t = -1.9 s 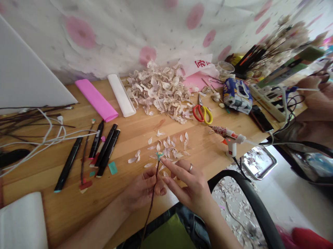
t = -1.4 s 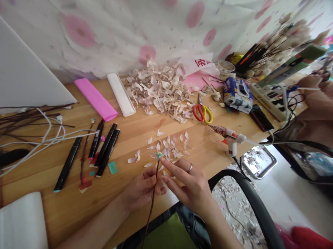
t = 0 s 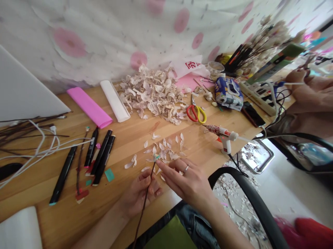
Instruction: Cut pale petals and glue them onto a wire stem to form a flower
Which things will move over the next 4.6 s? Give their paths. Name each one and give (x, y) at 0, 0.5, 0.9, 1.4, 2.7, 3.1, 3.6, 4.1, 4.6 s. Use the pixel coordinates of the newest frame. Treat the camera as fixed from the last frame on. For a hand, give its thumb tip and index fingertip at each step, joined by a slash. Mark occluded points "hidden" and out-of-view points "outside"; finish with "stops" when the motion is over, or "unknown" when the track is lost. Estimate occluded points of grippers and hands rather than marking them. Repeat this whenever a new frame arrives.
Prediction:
left hand: (149, 176)/(152, 180) (152, 178)/(153, 182) (151, 181)/(155, 186) (150, 177)/(153, 184) (150, 182)/(153, 191) (151, 180)/(154, 189) (149, 177)/(152, 184) (150, 186)/(152, 188) (150, 186)/(154, 193)
right hand: (164, 171)/(156, 162) (165, 174)/(156, 165) (165, 177)/(154, 166) (165, 178)/(153, 167) (164, 177)/(152, 169) (164, 191)/(151, 172) (174, 179)/(163, 173) (227, 148)/(233, 157) (165, 182)/(164, 165)

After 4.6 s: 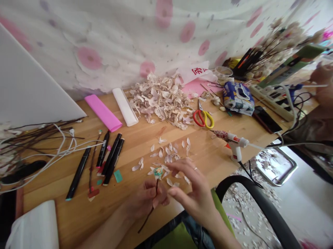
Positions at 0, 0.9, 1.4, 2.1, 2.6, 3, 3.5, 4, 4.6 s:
brown wire stem with teal-centred flower: (156, 197) (157, 198) (154, 194) (157, 194) (157, 188) (157, 190) (159, 192) (155, 191) (155, 191)
white hot glue gun with red pattern: (234, 141) (234, 141) (234, 141) (238, 142) (256, 172) (204, 200) (200, 198) (200, 198) (200, 193)
left hand: (156, 189)/(159, 197) (156, 190)/(158, 205) (154, 190)/(156, 200) (156, 188)/(160, 197) (155, 183)/(159, 186) (157, 183)/(159, 187) (162, 180)/(160, 190) (157, 174)/(160, 184) (157, 176)/(159, 184)
right hand: (170, 186)/(169, 169) (163, 175)/(163, 185) (237, 170)/(229, 172) (233, 153)/(246, 157) (226, 166)/(225, 165) (186, 211)/(192, 194) (182, 209)/(186, 194) (182, 209)/(186, 195) (180, 197)/(191, 193)

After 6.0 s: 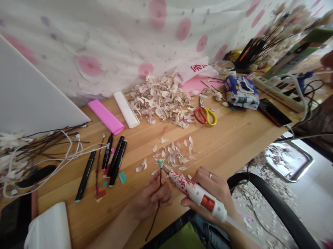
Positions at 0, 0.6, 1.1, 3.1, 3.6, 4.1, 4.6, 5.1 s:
brown wire stem with teal-centred flower: (160, 192) (159, 190) (157, 188) hidden hidden hidden (164, 215) (165, 214)
white hot glue gun with red pattern: (196, 193) (221, 167) (234, 137) (231, 138) stops
right hand: (177, 195)/(191, 193) (204, 164)/(208, 165) (229, 141)/(230, 145) (219, 155)/(214, 146) (210, 158)/(207, 153) (192, 179)/(194, 176) (179, 151)/(181, 152) (180, 147)/(181, 151)

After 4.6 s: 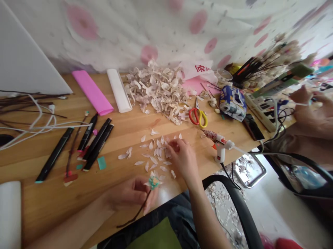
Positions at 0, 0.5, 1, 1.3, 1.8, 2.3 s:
brown wire stem with teal-centred flower: (143, 205) (144, 203) (148, 203) (148, 202) (148, 193) (143, 190)
small pale petal: hidden hidden (165, 142) (165, 142) (170, 142) (162, 160)
left hand: (148, 194)/(138, 207) (146, 192)/(147, 205) (154, 189)/(164, 188) (152, 193)/(159, 197) (151, 180)/(159, 183) (145, 177)/(148, 187)
right hand: (168, 145)/(169, 146) (170, 141)/(169, 145) (166, 142)/(168, 144) (168, 141)/(169, 145) (170, 143)/(169, 139) (163, 159)/(166, 161)

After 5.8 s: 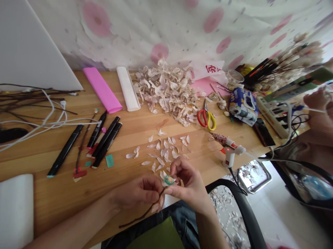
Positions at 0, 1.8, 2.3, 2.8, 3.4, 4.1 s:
brown wire stem with teal-centred flower: (154, 203) (161, 202) (158, 201) (158, 203) (160, 202) (154, 190)
right hand: (162, 190)/(173, 176) (158, 197)/(163, 186) (160, 188)/(162, 181) (161, 187)/(166, 185) (157, 191)/(165, 184) (162, 179)/(160, 180)

